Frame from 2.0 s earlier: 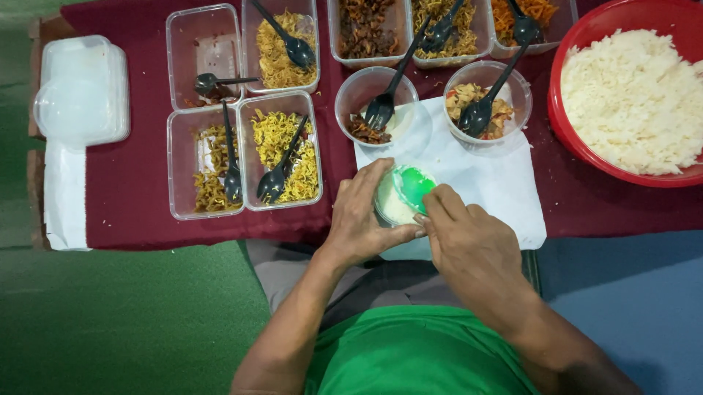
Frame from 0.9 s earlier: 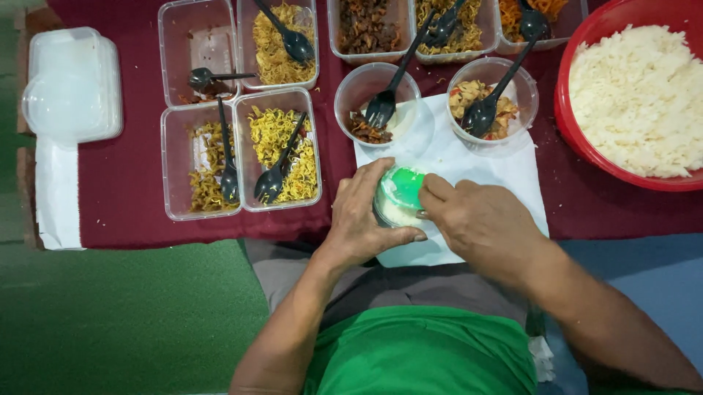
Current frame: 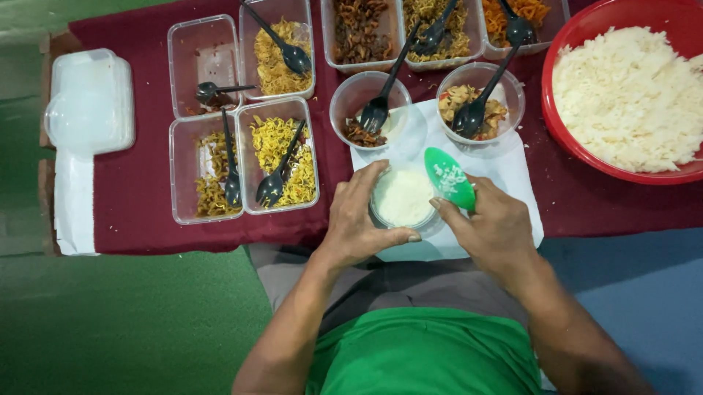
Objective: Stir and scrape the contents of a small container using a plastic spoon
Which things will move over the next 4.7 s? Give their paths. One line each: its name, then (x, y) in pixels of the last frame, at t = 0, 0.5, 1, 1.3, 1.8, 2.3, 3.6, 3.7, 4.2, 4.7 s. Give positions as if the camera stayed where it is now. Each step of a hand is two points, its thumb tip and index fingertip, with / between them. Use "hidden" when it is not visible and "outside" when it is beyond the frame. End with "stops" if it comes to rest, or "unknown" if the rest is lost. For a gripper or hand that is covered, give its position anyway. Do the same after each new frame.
green plastic spoon: (451, 182) (431, 159) (414, 193) (412, 194) (405, 188) (405, 188) (438, 166) (430, 163) (413, 194) (407, 186)
right hand: (434, 198)/(449, 186) (429, 174)/(437, 159) (422, 220)/(421, 202) (423, 222)/(419, 202) (424, 215)/(419, 199) (427, 207)/(421, 200) (434, 179)/(439, 167) (424, 180)/(428, 164) (422, 218)/(419, 201) (418, 209)/(417, 193)

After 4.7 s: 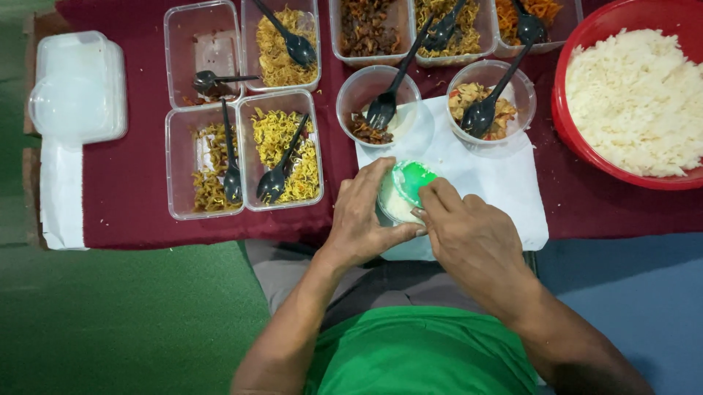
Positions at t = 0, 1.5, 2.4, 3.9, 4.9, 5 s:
green plastic spoon: (415, 184) (407, 188) (448, 167) (414, 186) (407, 189) (407, 190)
right hand: (426, 209)/(425, 191) (427, 204)/(417, 197) (441, 186)/(450, 174) (433, 218)/(428, 199) (431, 201)/(419, 193) (429, 203)/(419, 197)

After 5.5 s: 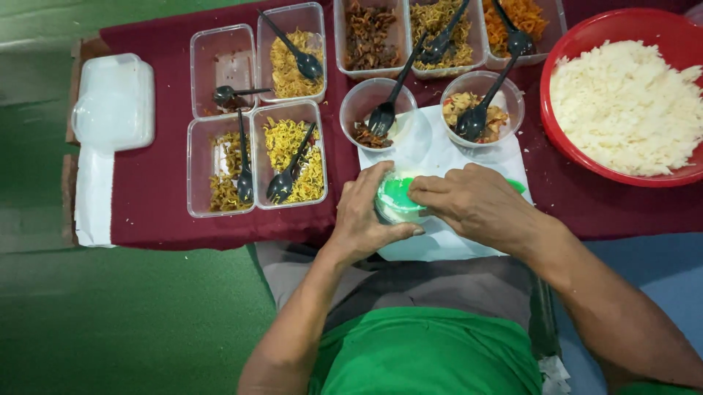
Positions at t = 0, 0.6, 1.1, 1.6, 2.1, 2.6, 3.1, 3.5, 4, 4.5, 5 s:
green plastic spoon: (403, 193) (408, 199) (438, 196) (427, 192) (418, 190) (414, 186) (425, 179) (441, 190) (436, 191) (417, 196) (412, 190)
right hand: (424, 206)/(416, 201) (431, 212)/(419, 209) (457, 211)/(441, 218) (459, 213)/(429, 199) (464, 219)/(419, 196) (454, 207)/(412, 181) (453, 200)/(422, 174) (443, 216)/(436, 212) (451, 209)/(434, 212) (445, 231)/(422, 212) (442, 224)/(429, 206)

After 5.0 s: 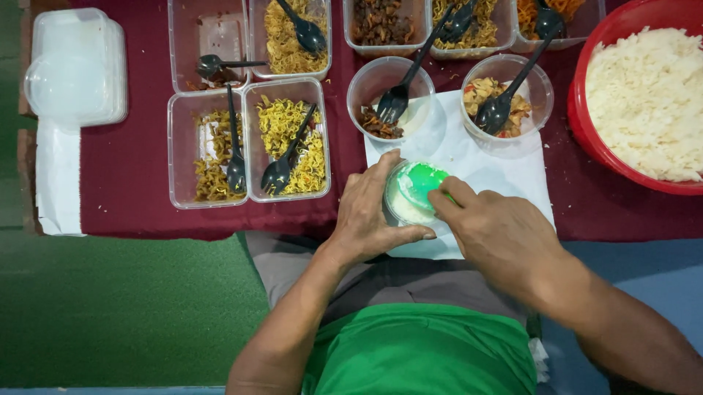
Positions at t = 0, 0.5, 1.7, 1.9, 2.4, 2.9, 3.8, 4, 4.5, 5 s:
green plastic spoon: (424, 187) (419, 185) (467, 178) (463, 159) (451, 185) (432, 196) (424, 203) (471, 186) (448, 172) (429, 193)
left hand: (432, 239)/(396, 154) (430, 237)/(393, 153) (434, 239)/(401, 152) (437, 240)/(401, 154) stops
right hand: (456, 226)/(443, 205) (461, 205)/(440, 202) (453, 198)/(460, 173) (456, 178)/(462, 156) (458, 211)/(454, 188) (454, 229)/(446, 208) (439, 220)/(429, 199) (452, 198)/(465, 174) (443, 191)/(446, 163) (443, 220)/(439, 203)

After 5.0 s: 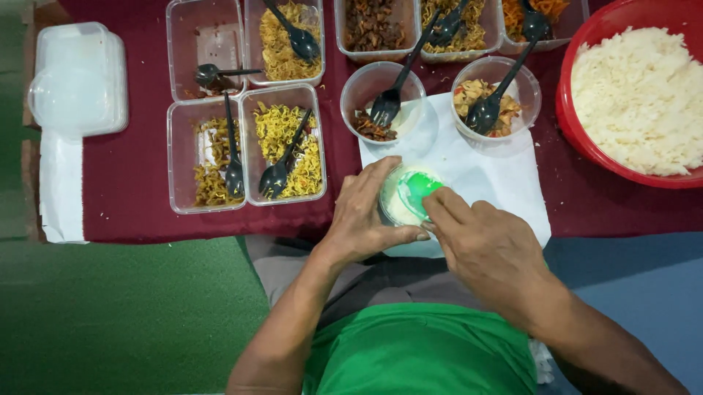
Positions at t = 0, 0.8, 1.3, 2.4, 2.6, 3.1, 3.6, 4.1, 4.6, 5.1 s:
green plastic spoon: (421, 193) (412, 185) (409, 187) (461, 180) (452, 169) (429, 189) (419, 189) (410, 188) stops
right hand: (436, 219)/(432, 203) (437, 208)/(434, 201) (438, 202)/(427, 202) (449, 199)/(460, 174) (447, 189)/(450, 162) (434, 212)/(426, 185) (430, 215)/(429, 196) (432, 220)/(426, 199) (447, 223)/(425, 203) (442, 199)/(420, 192)

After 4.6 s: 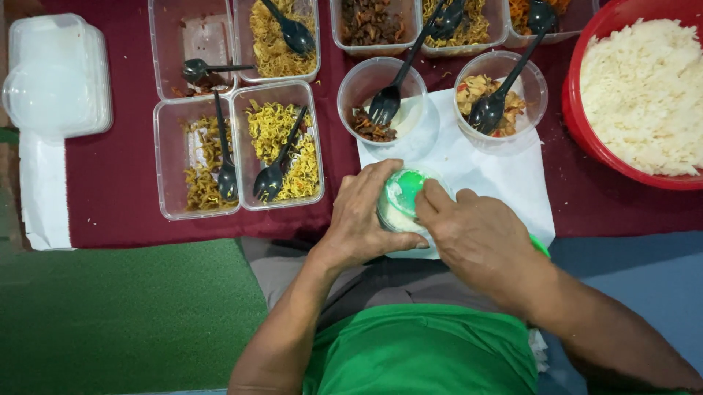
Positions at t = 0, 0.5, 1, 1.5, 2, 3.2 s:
green plastic spoon: (409, 194) (409, 194) (407, 198) (454, 181) (461, 181) (417, 188)
right hand: (450, 227)/(428, 206) (445, 202)/(422, 195) (435, 203)/(421, 200) (461, 203)/(451, 187) (450, 204)/(458, 198) (437, 216)/(432, 193)

